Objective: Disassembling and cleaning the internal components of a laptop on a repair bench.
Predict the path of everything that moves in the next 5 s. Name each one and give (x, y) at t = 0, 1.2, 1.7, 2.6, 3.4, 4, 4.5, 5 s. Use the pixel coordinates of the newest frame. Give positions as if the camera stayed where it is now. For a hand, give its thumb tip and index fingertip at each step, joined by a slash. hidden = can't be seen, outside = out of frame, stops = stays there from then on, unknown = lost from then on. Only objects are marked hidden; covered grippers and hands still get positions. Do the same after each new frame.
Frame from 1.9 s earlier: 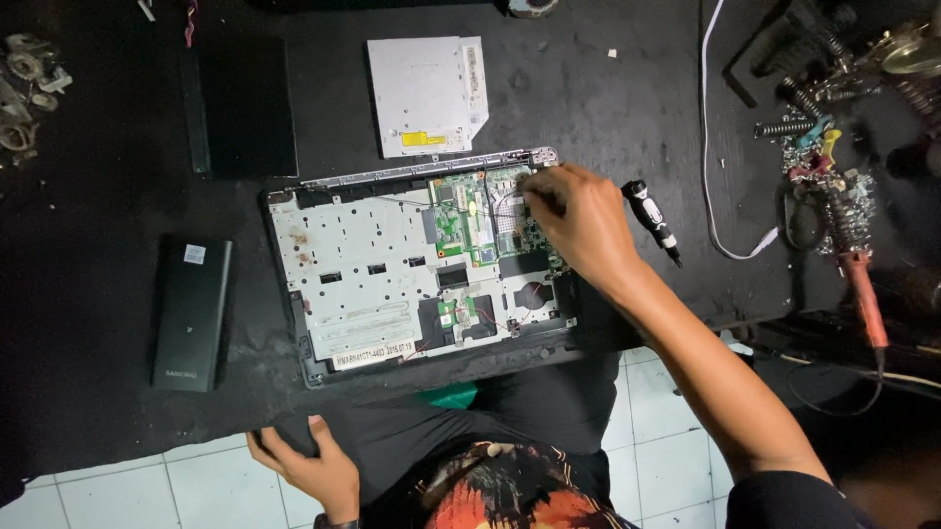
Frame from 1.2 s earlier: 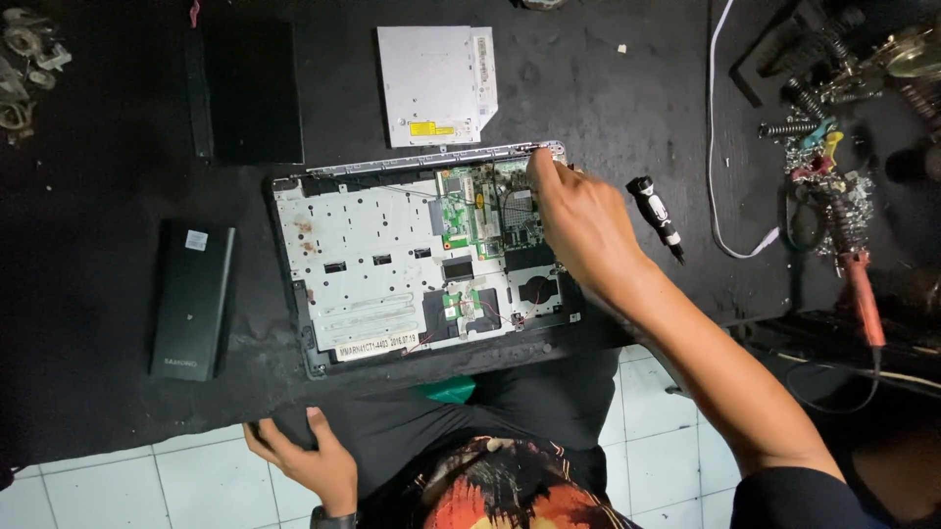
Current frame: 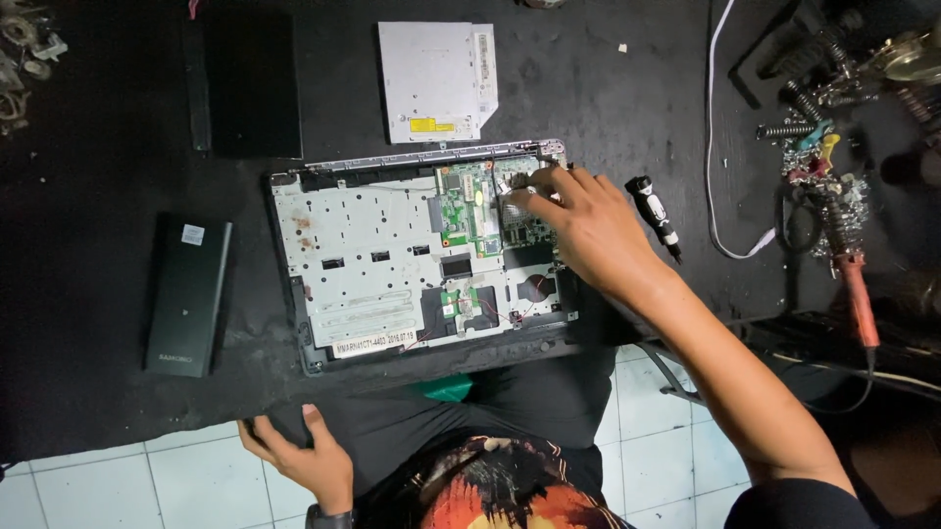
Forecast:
left hand: (304, 407)/(261, 405) (302, 406)/(258, 404) (301, 405)/(257, 403) (301, 407)/(259, 404) (302, 408)/(257, 403) (302, 407)/(258, 405) (302, 409)/(261, 409) (515, 279)/(510, 234)
right hand: (591, 220)/(520, 196) (604, 248)/(542, 204) (611, 241)/(541, 215) (534, 214)/(532, 210) (536, 187)/(523, 177) (525, 179)/(538, 206) (535, 183)/(518, 183) (542, 188)/(525, 178)

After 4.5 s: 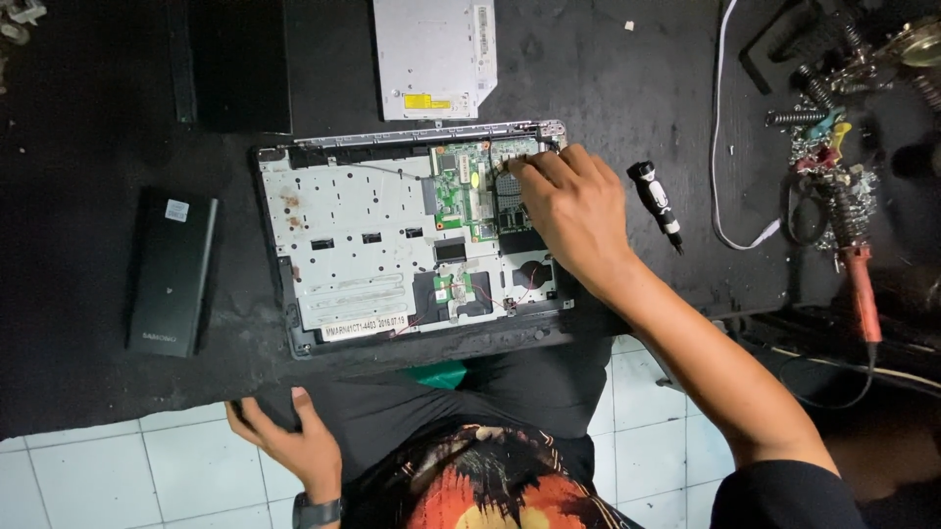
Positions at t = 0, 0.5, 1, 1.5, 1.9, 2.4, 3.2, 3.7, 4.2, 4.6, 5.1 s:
left hand: (292, 392)/(250, 392) (510, 263)/(506, 216) (511, 236)/(501, 178) (506, 241)/(504, 182) (506, 238)/(498, 179) (506, 209)/(495, 180) (500, 202)/(494, 185) (495, 205)/(493, 187) (494, 199)/(489, 195) (488, 204)/(478, 214) (484, 204)/(477, 214)
right hand: (534, 165)/(517, 165) (542, 170)/(524, 160) (537, 181)/(534, 174) (533, 193)/(525, 175) (529, 200)/(519, 198) (554, 205)/(530, 206) (562, 205)/(529, 207) (574, 233)/(527, 215) (567, 231)/(536, 212) (569, 225)/(546, 199) (568, 227)/(553, 199)

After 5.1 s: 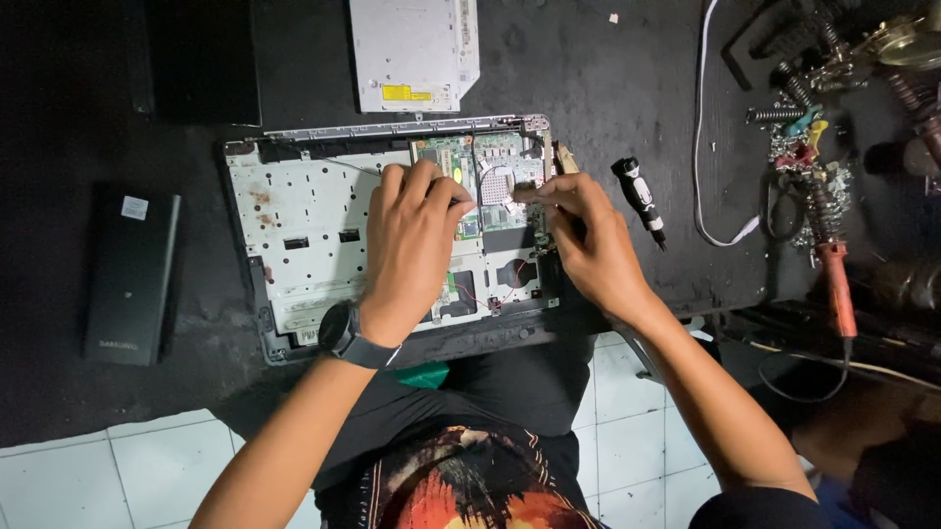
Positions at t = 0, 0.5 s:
right hand: (555, 225)/(539, 196) (555, 216)/(520, 204)

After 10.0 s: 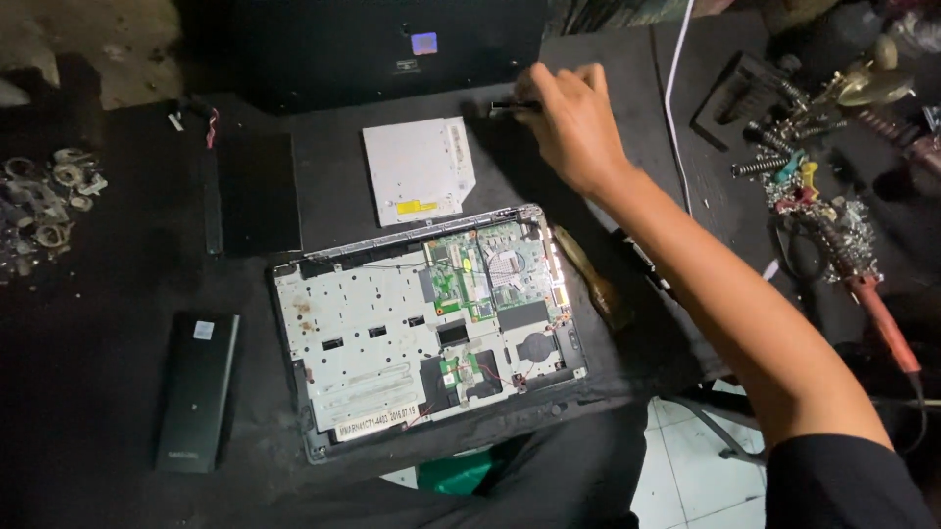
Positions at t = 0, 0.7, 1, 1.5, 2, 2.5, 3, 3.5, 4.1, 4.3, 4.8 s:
small laptop cooling fan: (512, 107) (560, 505) (549, 498) (465, 336) (486, 335) stops
wooden-handled paintbrush: (591, 276) (591, 276) (591, 276) (589, 271) (603, 360) (548, 357) (542, 369) (550, 370) (540, 364) (551, 361) (540, 377)
right hand: (524, 114)/(527, 95) (570, 482)/(544, 460) (566, 495)/(549, 457) (587, 288)/(619, 281) (582, 365)/(589, 350) (544, 360)/(545, 349) (532, 368)/(539, 355) (545, 363)/(549, 354) (541, 368)/(545, 356) (548, 367)/(550, 354) (529, 376)/(531, 363)

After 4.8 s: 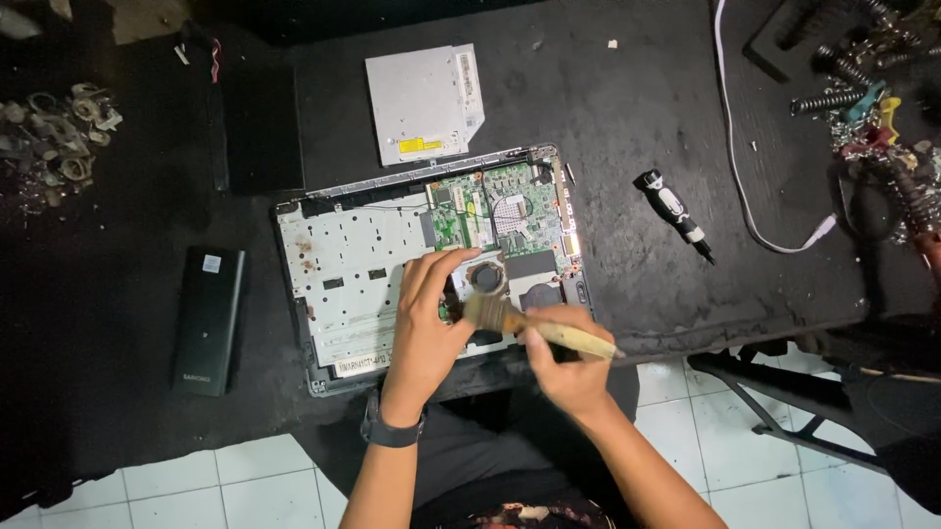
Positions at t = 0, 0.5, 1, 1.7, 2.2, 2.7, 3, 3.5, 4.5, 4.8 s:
wooden-handled paintbrush: (540, 328) (546, 310) (540, 315) (534, 327) (545, 311) (540, 332) (542, 312) (538, 323) (546, 313) (547, 316)
left hand: (465, 307)/(477, 244) (477, 308)/(478, 250) (479, 307)/(478, 251) (473, 298)/(479, 249) (483, 304)/(477, 251) (488, 300)/(478, 249) (485, 305)/(475, 249) (485, 302)/(481, 257) (483, 305)/(479, 250) (478, 307)/(480, 249)
right hand: (525, 324)/(528, 311) (543, 313)/(542, 297) (535, 317)/(537, 300) (525, 322)/(523, 312) (542, 314)/(538, 295) (536, 325)/(529, 313) (541, 315)/(537, 296) (534, 330)/(528, 304) (554, 321)/(541, 292) (552, 326)/(537, 297)

